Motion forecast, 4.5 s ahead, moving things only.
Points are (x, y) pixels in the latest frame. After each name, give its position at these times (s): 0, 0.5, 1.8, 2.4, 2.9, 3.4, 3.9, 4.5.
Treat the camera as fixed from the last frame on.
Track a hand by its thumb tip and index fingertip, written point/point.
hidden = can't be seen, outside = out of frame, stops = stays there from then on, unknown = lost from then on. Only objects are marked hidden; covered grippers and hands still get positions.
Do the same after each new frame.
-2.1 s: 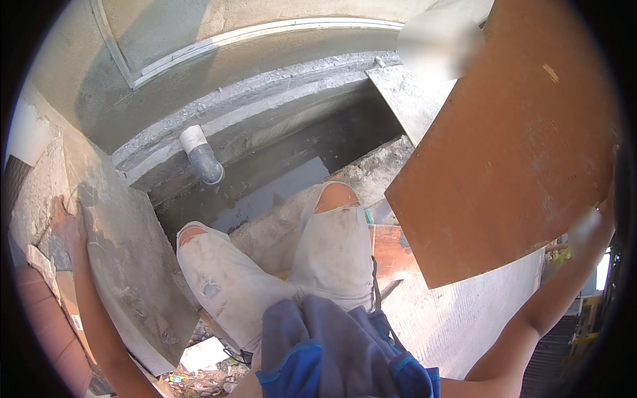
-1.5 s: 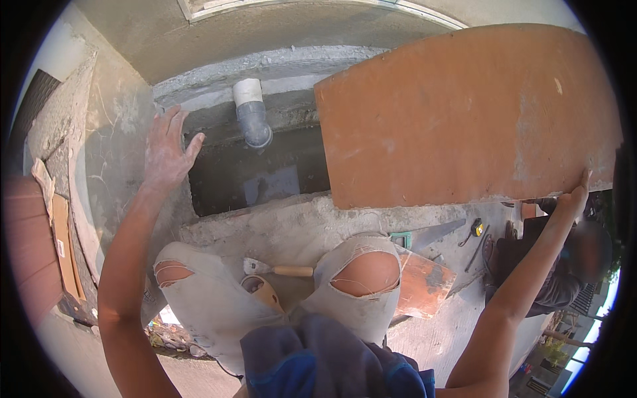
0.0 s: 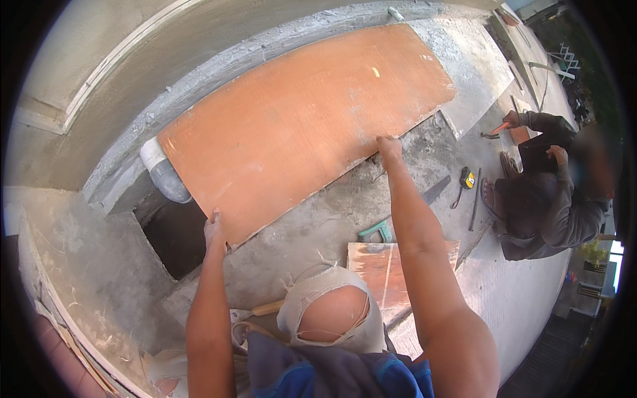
large orange-brown plywood board: (311, 119) (299, 122) (298, 124) (313, 126) (314, 123) (311, 120) stops
left hand: (215, 208)/(218, 216) (221, 205)/(221, 219) (221, 206)/(218, 220) (218, 214)/(217, 226) (220, 214)/(215, 224) (218, 210)/(212, 220) (218, 208)/(215, 218) (219, 216)/(228, 225)
right hand: (378, 138)/(382, 138) (391, 133)/(392, 135) (327, 159)/(334, 142) (331, 178)/(339, 158) (343, 250)/(343, 239) (349, 319)/(379, 276) (347, 318)/(374, 272) (352, 319)/(372, 268)

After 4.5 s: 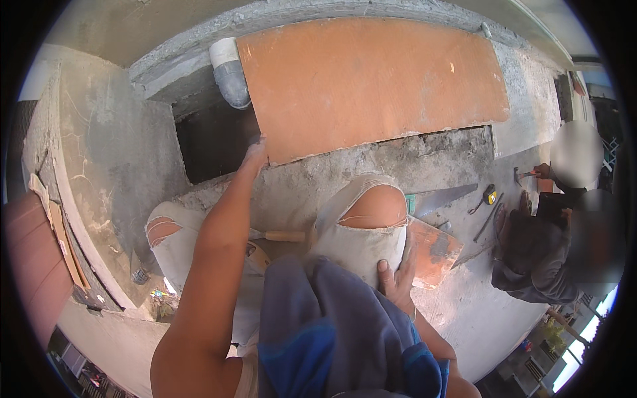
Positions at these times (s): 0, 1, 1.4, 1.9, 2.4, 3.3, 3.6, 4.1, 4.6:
left hand: (265, 134)/(267, 146) (271, 136)/(271, 150) (269, 137)/(267, 155) (264, 137)/(263, 150) (269, 141)/(259, 153) (275, 140)/(267, 151) stops
right hand: (381, 263)/(407, 226) (384, 258)/(410, 226) (381, 257)/(407, 227) (399, 133)/(393, 137) (392, 140)/(385, 144) (398, 140)/(393, 145) (398, 137)/(394, 142) (398, 140)/(391, 147) (397, 170)/(390, 179)

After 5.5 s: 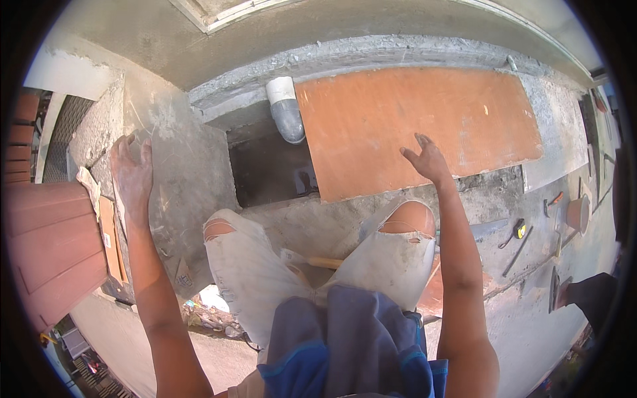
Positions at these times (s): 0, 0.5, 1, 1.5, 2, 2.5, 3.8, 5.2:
left hand: (148, 144)/(133, 138) (126, 198)/(110, 194) (127, 203)/(112, 198) (125, 201)/(111, 196) (126, 203)/(110, 198) (125, 199)/(110, 197) (277, 160)/(262, 162) (314, 156)/(308, 149)
right hand: (403, 152)/(419, 137) (390, 131)/(403, 103) (393, 137)/(405, 106) (395, 133)/(408, 104) (388, 136)/(404, 107) (384, 135)/(399, 105) (382, 129)/(396, 101) (441, 169)/(439, 177)

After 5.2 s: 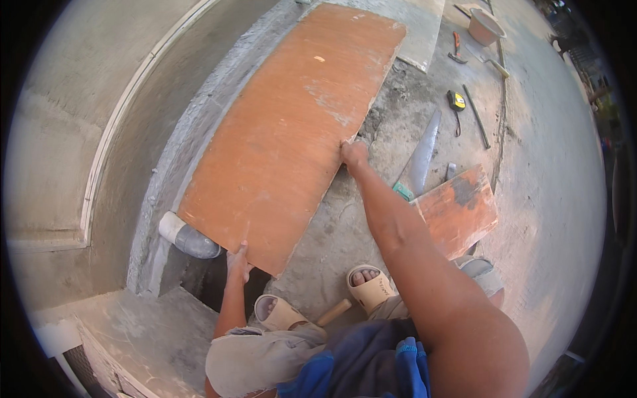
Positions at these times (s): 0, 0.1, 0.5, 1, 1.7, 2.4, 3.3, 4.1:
large orange-brown plywood board: (291, 124) (293, 124) (293, 134) (298, 136) (302, 132) (303, 143) (296, 133) (292, 135)
left hand: (244, 243)/(237, 241) (244, 242)/(237, 240) (248, 245)/(234, 249) (229, 204)/(195, 181) (240, 200)/(204, 179) (234, 212)/(200, 186) (202, 221)/(197, 215) (224, 236)/(222, 242)
right hand: (340, 142)/(347, 149) (341, 141)/(347, 149) (345, 143)/(348, 151) (352, 143)/(364, 148) (359, 142)/(375, 141) (350, 155)/(366, 154) (347, 158)/(358, 152) (376, 163)/(390, 162)

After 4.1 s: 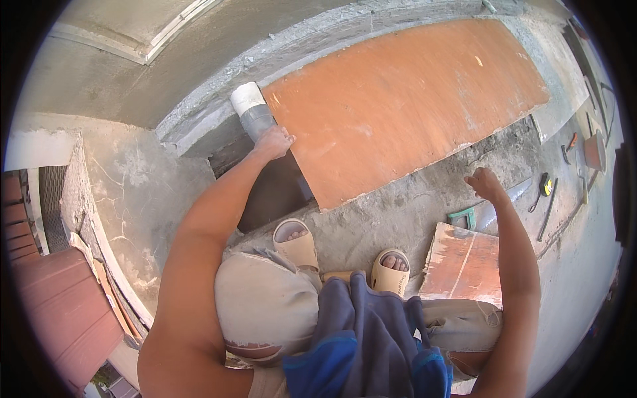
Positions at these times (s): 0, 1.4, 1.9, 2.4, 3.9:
left hand: (292, 140)/(285, 144) (282, 143)/(276, 149) (284, 140)/(276, 147) (279, 132)/(271, 136) (252, 276)/(239, 221)
right hand: (466, 179)/(475, 187) (490, 118)/(488, 124) unknown

